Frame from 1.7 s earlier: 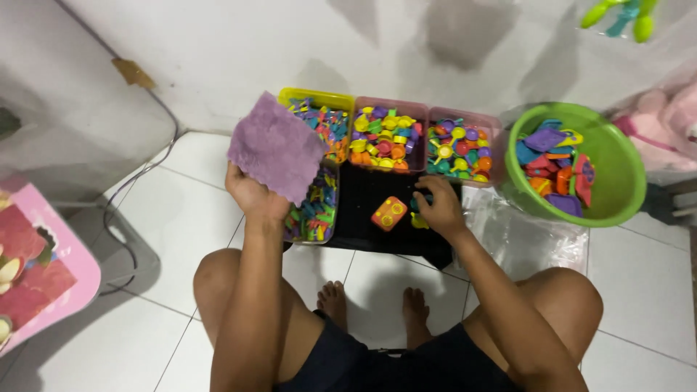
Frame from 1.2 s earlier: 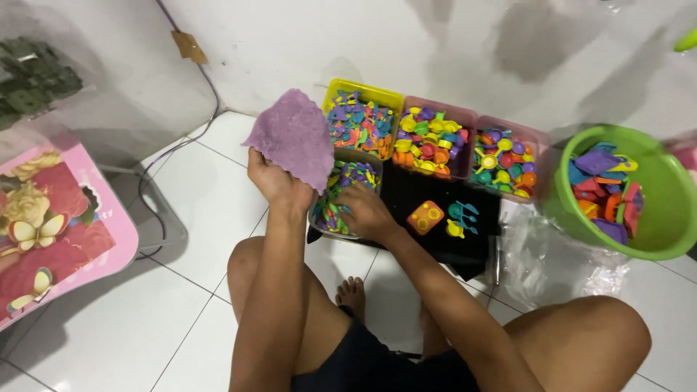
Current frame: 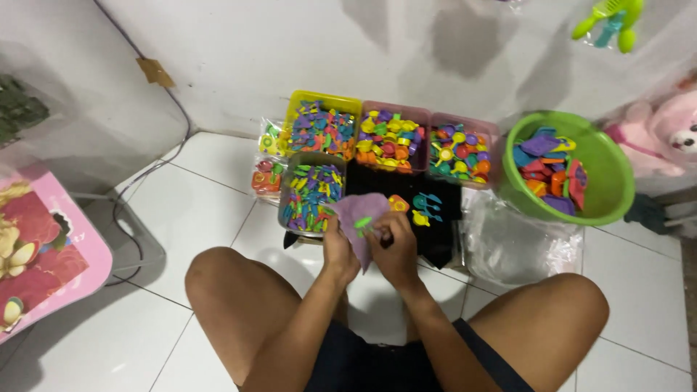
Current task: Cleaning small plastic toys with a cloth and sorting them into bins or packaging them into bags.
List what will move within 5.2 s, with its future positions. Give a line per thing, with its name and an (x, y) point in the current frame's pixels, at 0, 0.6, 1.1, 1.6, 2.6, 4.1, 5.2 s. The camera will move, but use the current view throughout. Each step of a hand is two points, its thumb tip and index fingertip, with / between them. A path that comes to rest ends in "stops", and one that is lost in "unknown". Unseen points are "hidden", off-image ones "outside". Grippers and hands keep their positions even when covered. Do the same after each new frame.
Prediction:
purple and white cloth: (359, 221) (397, 266) (389, 261) (391, 254) (390, 255) (379, 244) (385, 253)
green toy utensil piece: (363, 223) (391, 261) (390, 248) (383, 254) (383, 255) (410, 199) (408, 197)
left hand: (337, 210)/(355, 206) (383, 236)/(398, 239) (378, 227)/(387, 234) (378, 222)/(378, 233) (371, 223)/(383, 235) (359, 219)/(373, 227) (368, 228)/(385, 229)
right hand: (364, 231)/(375, 228) (397, 269)/(395, 272) (400, 257)/(396, 260) (388, 262)/(385, 265) (387, 265)/(385, 267) (398, 198)/(398, 197) (332, 189)/(332, 184)

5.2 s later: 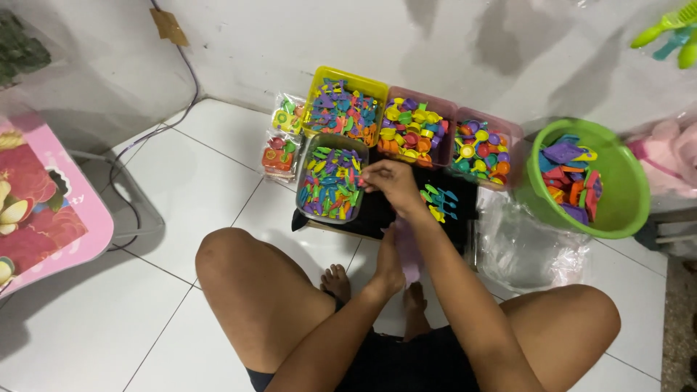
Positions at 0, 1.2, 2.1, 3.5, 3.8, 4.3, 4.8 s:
pink toy utensil piece: (363, 182) hidden hidden (432, 263) (434, 262) (431, 258) hidden
left hand: (394, 221)/(408, 224) (389, 253)/(396, 252) (383, 252)/(392, 255) (393, 252)/(406, 250) stops
right hand: (364, 176)/(364, 171) (455, 273)/(443, 277) (442, 277)/(437, 280) (440, 272)/(431, 272) (441, 271)/(430, 266) stops

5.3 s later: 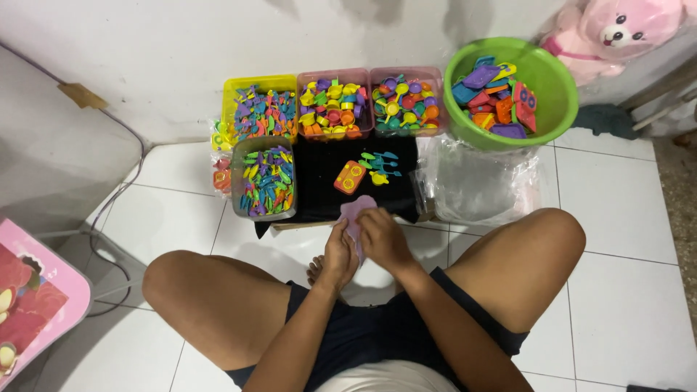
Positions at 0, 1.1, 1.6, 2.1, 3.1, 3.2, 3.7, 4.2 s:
purple and white cloth: (354, 220) (352, 215) (283, 188) (286, 199) stops
small clear plastic bag: hidden hidden hidden (423, 191) (381, 209) (378, 214) (365, 206) (328, 204)
left hand: (340, 227)/(351, 223) (348, 224)/(343, 215) (271, 199)/(282, 178) (256, 203)/(247, 180) (384, 238)/(381, 226) (380, 230)/(381, 216) (353, 214)/(349, 206) (326, 212)/(320, 207)
right hand: (364, 227)/(358, 226) (380, 170)/(379, 165) (418, 180)/(417, 170) (431, 186)/(440, 178) (396, 200)/(389, 197) (391, 204)/(385, 200) (384, 185)/(381, 185) (334, 190)/(352, 163)

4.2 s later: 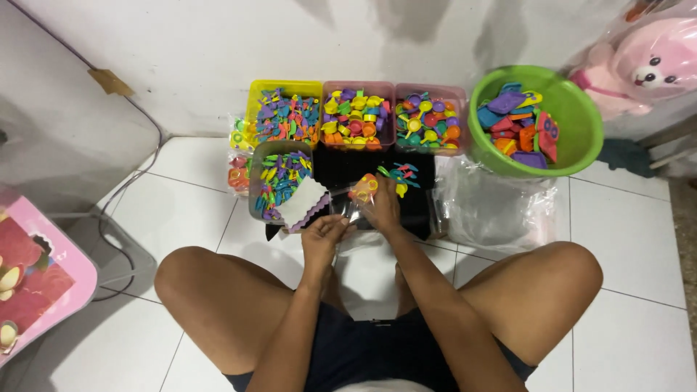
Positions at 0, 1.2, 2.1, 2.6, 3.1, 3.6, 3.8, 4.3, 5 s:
orange toy stove: (364, 188) (401, 223) (417, 203) (404, 218) (407, 220) (413, 214) (408, 220) (404, 225) (402, 235)
small clear plastic bag: (351, 215) (382, 214) (399, 233) (389, 237) (392, 238) (396, 237) (394, 239) (389, 244) (388, 243)
left hand: (348, 222)/(343, 216) (395, 241)/(374, 202) (384, 236)/(379, 225) (384, 235)/(380, 224) stops
right hand: (354, 199)/(375, 174) (396, 227)/(396, 223) (423, 203)/(427, 174) (411, 209)/(404, 191) (411, 208)/(407, 197) (420, 199)/(417, 189) (411, 205)/(408, 194) (405, 214)/(401, 204) (395, 229)/(397, 218)

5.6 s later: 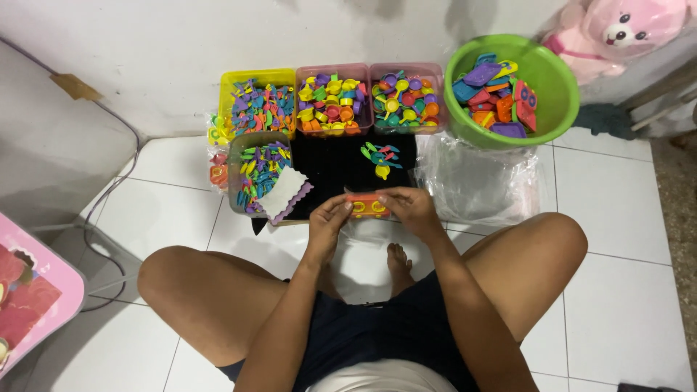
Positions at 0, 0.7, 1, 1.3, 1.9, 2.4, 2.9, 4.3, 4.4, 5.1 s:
orange toy stove: (368, 206) (362, 205) (364, 206) (364, 204) (362, 204) (371, 204) (367, 207) (375, 218) stops
small clear plastic bag: (366, 220) (362, 216) (364, 216) (364, 213) (361, 208) (369, 198) (366, 203) (377, 198) (377, 197) (368, 198)
left hand: (350, 205)/(350, 196) (344, 200)/(347, 193) (346, 200)/(349, 193) (347, 201)/(350, 197) (343, 199)/(349, 198) (369, 227)/(366, 215) (373, 227)/(364, 204) (363, 216)/(364, 211) (365, 219)/(362, 214) (368, 218)/(366, 205)

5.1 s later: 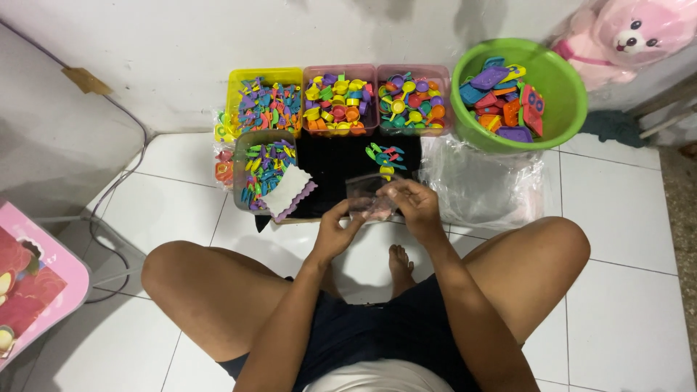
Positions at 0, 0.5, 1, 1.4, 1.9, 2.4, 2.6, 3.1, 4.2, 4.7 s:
pink toy utensil piece: (391, 154) (391, 154) (391, 154) (393, 142) (395, 130) (426, 60) (418, 61) (389, 82) (361, 118) (373, 98)
orange toy stove: (376, 213) (362, 224) (347, 234) (344, 216) (341, 191) (337, 162) (345, 157) (352, 184) (367, 155) (370, 139)
small clear plastic bag: (370, 197) (379, 187) (347, 209) (350, 193) (345, 185) (341, 130) (353, 125) (356, 151) (364, 107) (374, 90)
left hand: (370, 216)/(368, 204) (371, 216)/(368, 195) (341, 194)/(343, 186) (342, 196)/(344, 186) (336, 186)/(340, 180) (331, 110)/(330, 103) (351, 111)/(353, 102) (367, 123)/(363, 112) (345, 82)/(347, 72) (369, 127)/(368, 100)
right hand: (389, 190)/(386, 192) (352, 207)/(358, 193) (371, 212)/(363, 196) (391, 159)/(379, 149) (395, 131)/(400, 120) (424, 68)/(430, 46) (424, 60)/(423, 45) (392, 87)/(398, 68) (378, 144)/(377, 120) (386, 108)/(387, 97)

